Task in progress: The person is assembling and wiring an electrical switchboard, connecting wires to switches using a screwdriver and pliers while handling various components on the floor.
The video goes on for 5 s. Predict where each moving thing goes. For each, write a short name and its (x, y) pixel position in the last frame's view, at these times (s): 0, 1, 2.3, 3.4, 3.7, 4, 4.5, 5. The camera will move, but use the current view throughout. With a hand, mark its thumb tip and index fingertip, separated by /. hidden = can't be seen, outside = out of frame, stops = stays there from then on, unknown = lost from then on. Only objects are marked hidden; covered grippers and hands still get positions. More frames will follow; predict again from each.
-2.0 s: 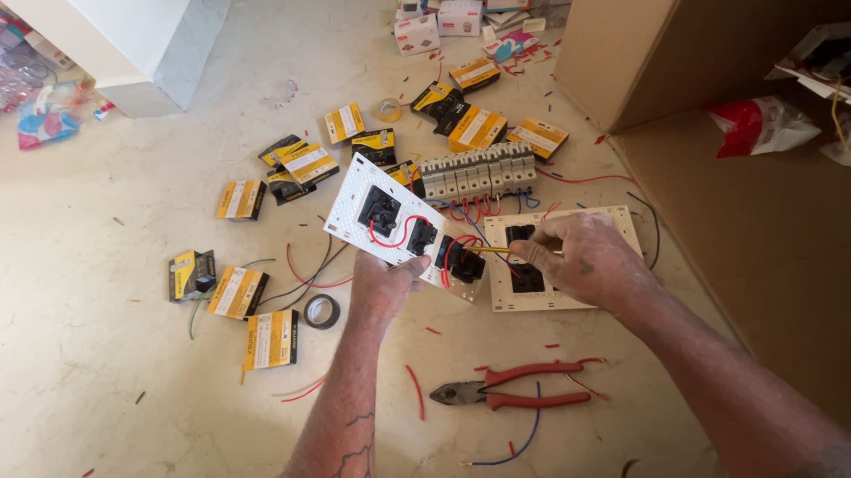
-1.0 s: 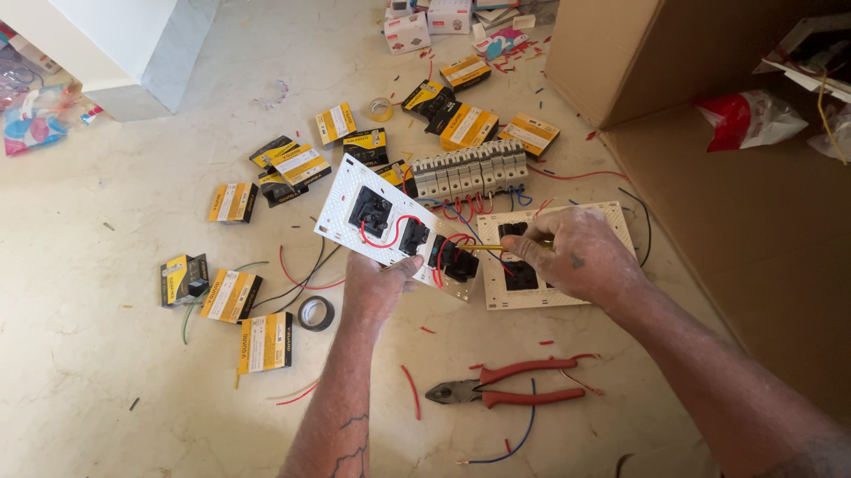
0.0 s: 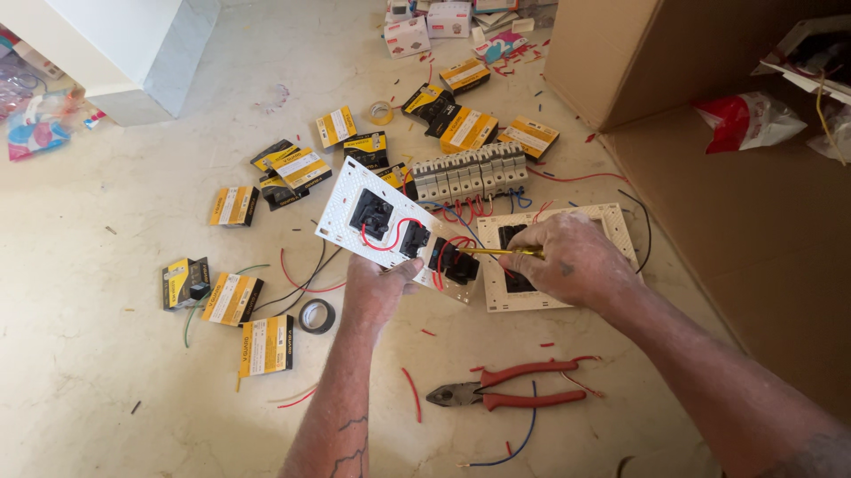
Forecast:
yellow screwdriver: (505, 251) (498, 260) (498, 260) (496, 262) (495, 261) stops
right hand: (507, 263)/(514, 253) (500, 273)/(513, 259) (494, 269)/(514, 252) (490, 275)/(512, 255) (489, 272)/(512, 252) (494, 269)/(514, 258) (497, 262)/(522, 271) (498, 268)/(522, 268)

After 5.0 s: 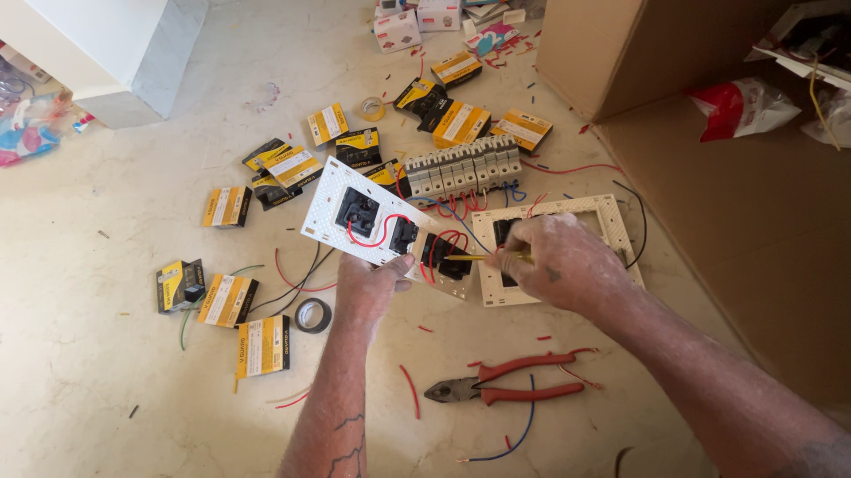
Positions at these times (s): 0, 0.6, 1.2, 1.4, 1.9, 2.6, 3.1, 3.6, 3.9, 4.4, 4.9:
yellow screwdriver: (484, 258) (490, 257) (491, 259) (488, 261) (485, 259) (480, 258) (490, 257) (489, 261) (489, 261) (482, 261) (504, 247)
right hand: (494, 264)/(518, 263) (491, 270)/(511, 253) (488, 270)/(513, 258) (489, 277)/(506, 260) (494, 268)/(513, 262) (488, 259)/(522, 268) (487, 269)/(512, 256) (482, 271)/(504, 250) (484, 277)/(505, 250) (488, 272)/(512, 270) (501, 263)/(525, 248)

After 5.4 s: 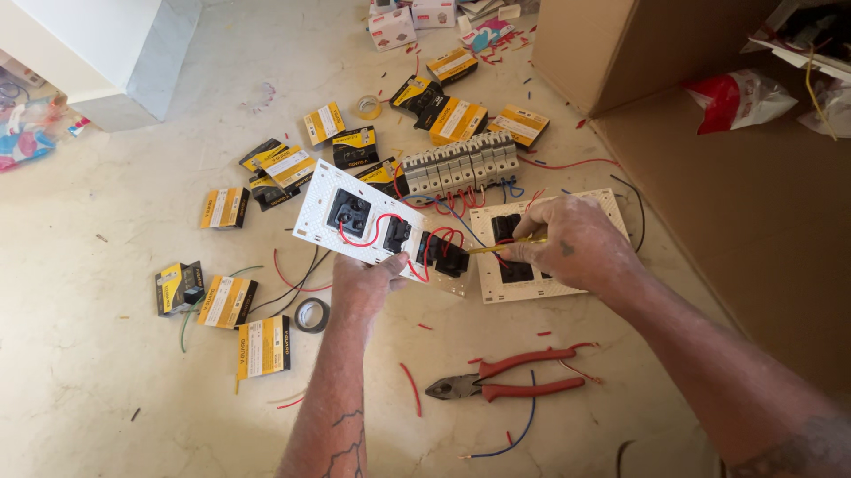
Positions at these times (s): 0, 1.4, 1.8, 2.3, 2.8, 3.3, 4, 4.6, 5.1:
right hand: (505, 255)/(520, 241) (511, 248)/(539, 255) (502, 255)/(527, 250) (512, 261)/(529, 242) (516, 246)/(544, 255) (499, 267)/(522, 239) stops

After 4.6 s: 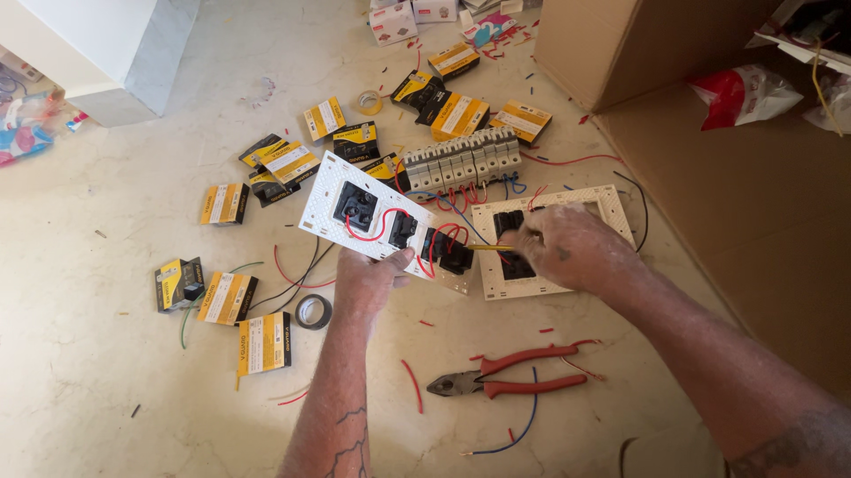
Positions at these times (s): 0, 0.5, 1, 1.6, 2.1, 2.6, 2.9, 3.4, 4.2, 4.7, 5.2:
right hand: (506, 241)/(531, 245) (507, 262)/(527, 241) (504, 251)/(530, 251) (508, 249)/(543, 251) (505, 269)/(529, 245) (511, 265)/(535, 245) (508, 266)/(532, 244) (509, 249)/(538, 255) (501, 262)/(524, 249) (503, 252)/(527, 256) (504, 255)/(515, 260)

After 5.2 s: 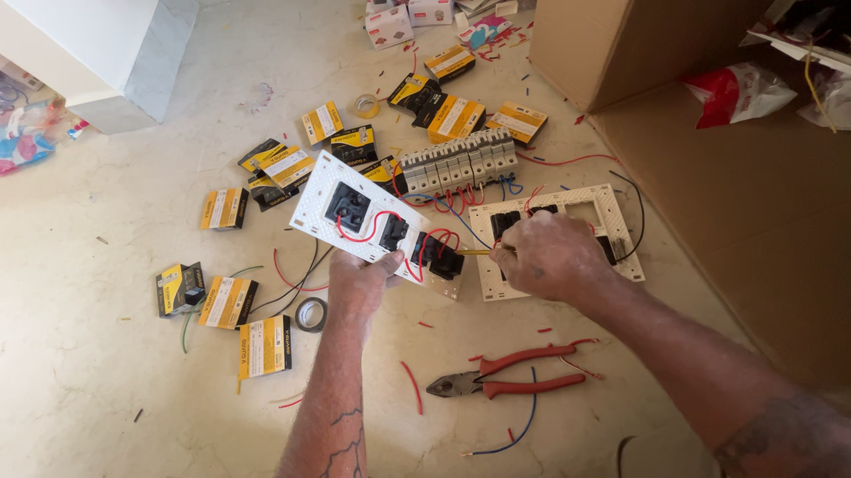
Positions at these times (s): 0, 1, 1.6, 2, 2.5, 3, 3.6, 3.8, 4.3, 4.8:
right hand: (498, 255)/(510, 260) (496, 275)/(515, 261) (494, 280)/(512, 253) (487, 276)/(509, 256) (493, 269)/(516, 259) (485, 276)/(505, 257) (489, 255)/(525, 272) (486, 274)/(514, 255) (492, 261)/(521, 272) (487, 284)/(507, 251)

